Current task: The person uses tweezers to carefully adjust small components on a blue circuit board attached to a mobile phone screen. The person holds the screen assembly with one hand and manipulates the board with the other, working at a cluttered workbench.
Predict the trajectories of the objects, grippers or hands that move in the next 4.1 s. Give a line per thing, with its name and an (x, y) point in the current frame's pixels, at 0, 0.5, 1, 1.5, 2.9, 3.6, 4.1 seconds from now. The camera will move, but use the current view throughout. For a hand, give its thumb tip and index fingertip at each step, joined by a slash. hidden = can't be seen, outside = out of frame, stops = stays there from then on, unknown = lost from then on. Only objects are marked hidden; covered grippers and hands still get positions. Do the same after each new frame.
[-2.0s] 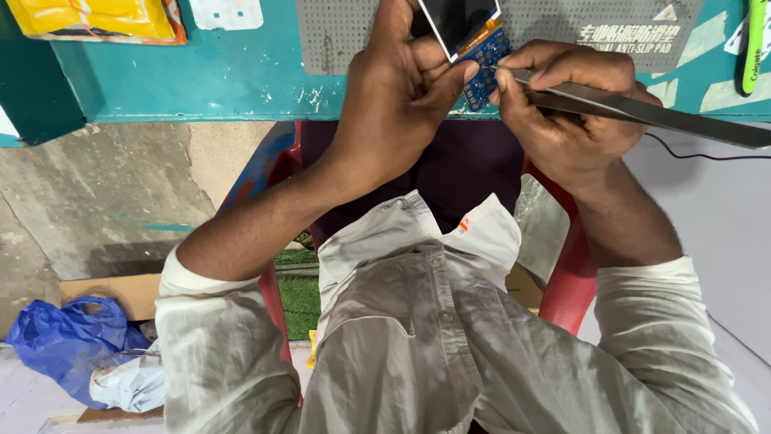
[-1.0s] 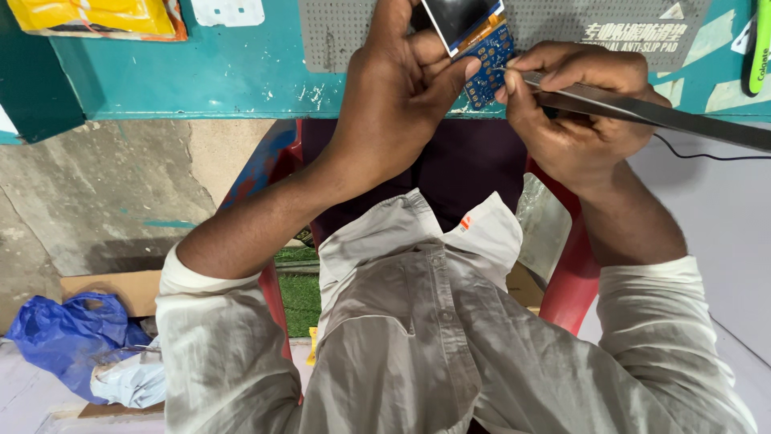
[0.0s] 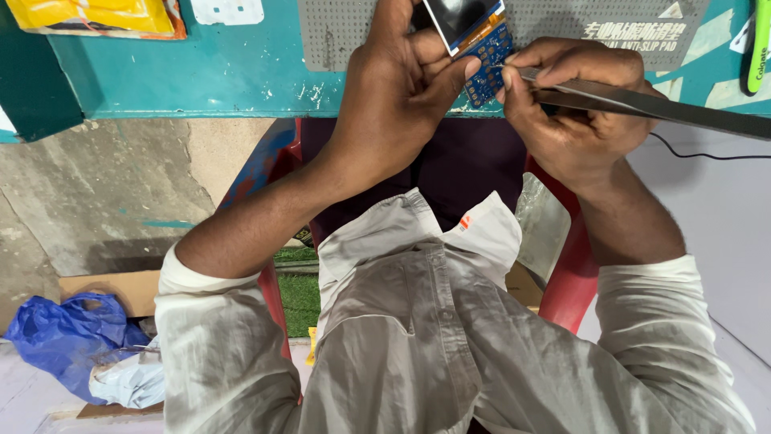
metal tweezers: (636, 104) (647, 78) (642, 91) (637, 97) (635, 94) stops
right hand: (506, 67)/(550, 68) (516, 53)/(567, 49) (513, 58)/(567, 52) (511, 56)/(560, 56) (506, 54)/(554, 53) (502, 55)/(549, 54) (503, 55)/(546, 54)

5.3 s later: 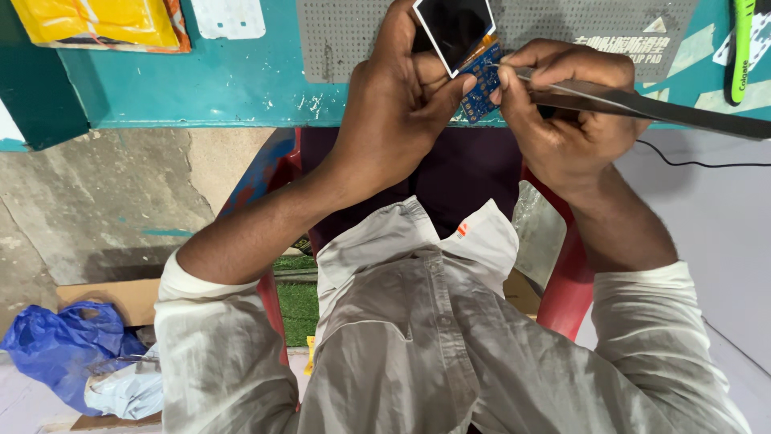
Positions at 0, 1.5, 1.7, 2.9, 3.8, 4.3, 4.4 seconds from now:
left hand: (464, 82)/outside (471, 72)/outside (471, 73)/outside (469, 74)/outside (467, 79)/outside stops

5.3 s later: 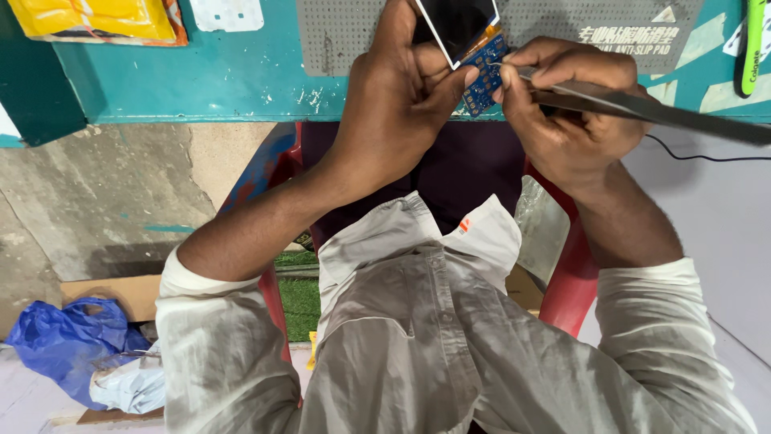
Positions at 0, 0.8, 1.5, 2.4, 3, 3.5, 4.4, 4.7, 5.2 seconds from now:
metal tweezers: (631, 106) (633, 99) (636, 95) (623, 109) (630, 99) (633, 93) stops
left hand: (468, 70)/outside (472, 69)/outside (470, 68)/outside (465, 72)/(442, 1) (465, 69)/(439, 3) (466, 68)/outside (465, 69)/outside (464, 69)/outside (463, 70)/outside

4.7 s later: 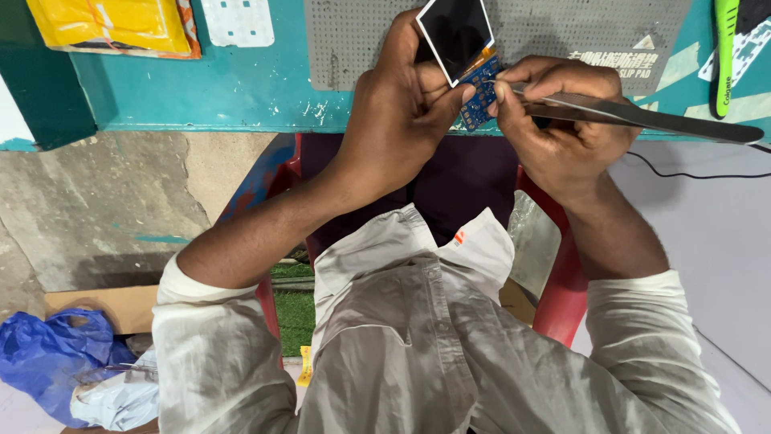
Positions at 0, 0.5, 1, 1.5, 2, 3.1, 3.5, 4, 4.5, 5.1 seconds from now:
left hand: (465, 88)/(443, 12) (463, 89)/(443, 20) (462, 89)/(443, 23) (465, 87)/(444, 20) (464, 88)/(443, 19) (466, 90)/(443, 12) (465, 88)/(436, 19) (464, 90)/(437, 23) (466, 88)/(433, 7) (462, 92)/(426, 4)

